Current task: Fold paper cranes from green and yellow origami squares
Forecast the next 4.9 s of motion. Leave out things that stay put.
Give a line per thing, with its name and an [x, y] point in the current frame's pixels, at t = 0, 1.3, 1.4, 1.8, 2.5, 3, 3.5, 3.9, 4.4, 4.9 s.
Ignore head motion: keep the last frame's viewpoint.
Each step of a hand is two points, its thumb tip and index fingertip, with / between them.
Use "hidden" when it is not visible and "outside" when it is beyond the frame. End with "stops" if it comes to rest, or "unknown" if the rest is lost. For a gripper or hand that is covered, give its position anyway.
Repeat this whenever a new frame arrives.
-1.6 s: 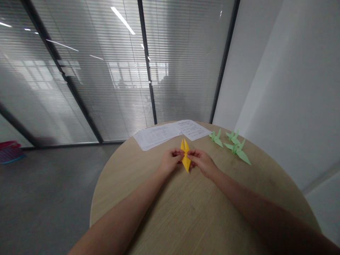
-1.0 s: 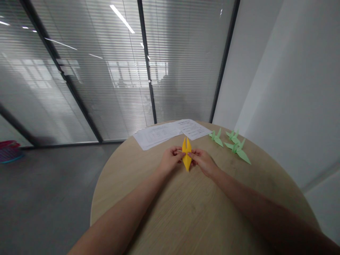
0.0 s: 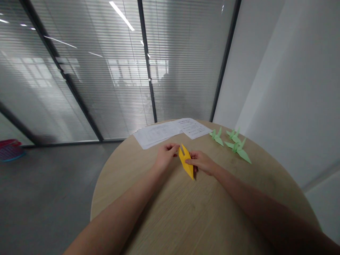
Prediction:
yellow paper crane: [186, 162] [187, 160] [188, 162] [188, 164] [189, 155] [186, 156] [187, 157] [186, 162] stops
left hand: [181, 146]/[180, 149] [181, 149]/[182, 146] [181, 148]/[181, 143] [180, 150]/[180, 148] [183, 155]/[181, 155] [187, 155]/[189, 155] [187, 153]/[187, 149] [178, 149]/[182, 142] [180, 148]/[181, 147] [180, 147]/[179, 145]
right hand: [183, 163]/[184, 162] [184, 160]/[184, 160] [184, 161]/[184, 162] [185, 164]/[183, 163] [186, 155]/[188, 153] [188, 157]/[187, 156] [185, 159]/[185, 154] [184, 163]/[182, 160] stops

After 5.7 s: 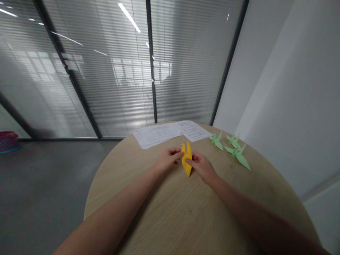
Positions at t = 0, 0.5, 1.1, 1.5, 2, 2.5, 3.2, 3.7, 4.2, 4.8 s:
yellow paper crane: [187, 159] [187, 159] [187, 157] [186, 154] [187, 152] [186, 153] [187, 157] [187, 157] [187, 157] [182, 149]
left hand: [185, 153]/[184, 154] [185, 155]/[184, 156] [182, 153]/[182, 154] [180, 150]/[180, 150] [186, 153]/[182, 157] [187, 153]/[185, 158] [186, 156]/[181, 164] [185, 158]/[178, 165] [185, 157]/[179, 164] [182, 150]/[180, 155]
right hand: [184, 160]/[184, 157] [187, 156]/[187, 153] [192, 153]/[192, 151] [192, 152]/[192, 153] [193, 153]/[192, 153] [194, 149]/[189, 152] [192, 151]/[191, 154] [191, 152]/[190, 154] [192, 151]/[190, 153] [188, 155]/[191, 149]

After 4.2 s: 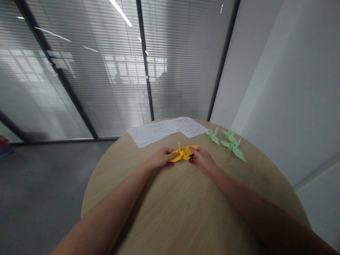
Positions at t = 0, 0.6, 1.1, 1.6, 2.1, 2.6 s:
yellow paper crane: [183, 153] [179, 146] [185, 144] [254, 138] [249, 145] [252, 146]
left hand: [181, 154]/[176, 161] [178, 146]/[176, 152] [176, 144]/[175, 154] stops
right hand: [188, 147]/[187, 149] [185, 151]/[187, 145] [195, 140]/[194, 142] [264, 131]/[262, 132] [251, 136]/[253, 138] [254, 136]/[256, 138]

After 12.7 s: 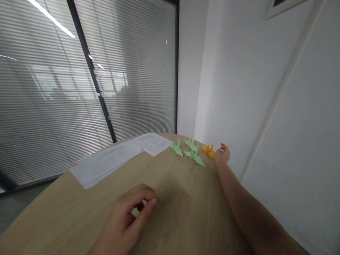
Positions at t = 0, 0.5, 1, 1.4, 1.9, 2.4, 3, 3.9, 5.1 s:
yellow paper crane: [209, 151] [209, 151] [208, 150] [206, 149] [198, 143] [150, 211] [152, 213] [143, 211] [144, 193]
right hand: [219, 150]/[221, 144] [212, 145]/[215, 144] [209, 148]/[212, 144] [208, 147]/[209, 146] [206, 137]/[204, 136] [159, 191]/[160, 192] [157, 196]/[159, 197] [160, 198]/[160, 197] [158, 200]/[154, 199]

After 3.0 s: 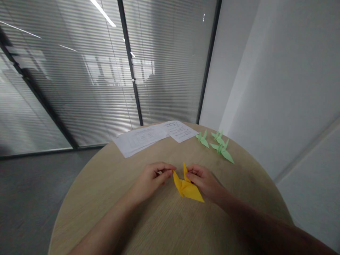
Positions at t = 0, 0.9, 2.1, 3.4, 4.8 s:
yellow paper crane: [186, 187] [179, 182] [179, 167] [177, 178] [180, 166]

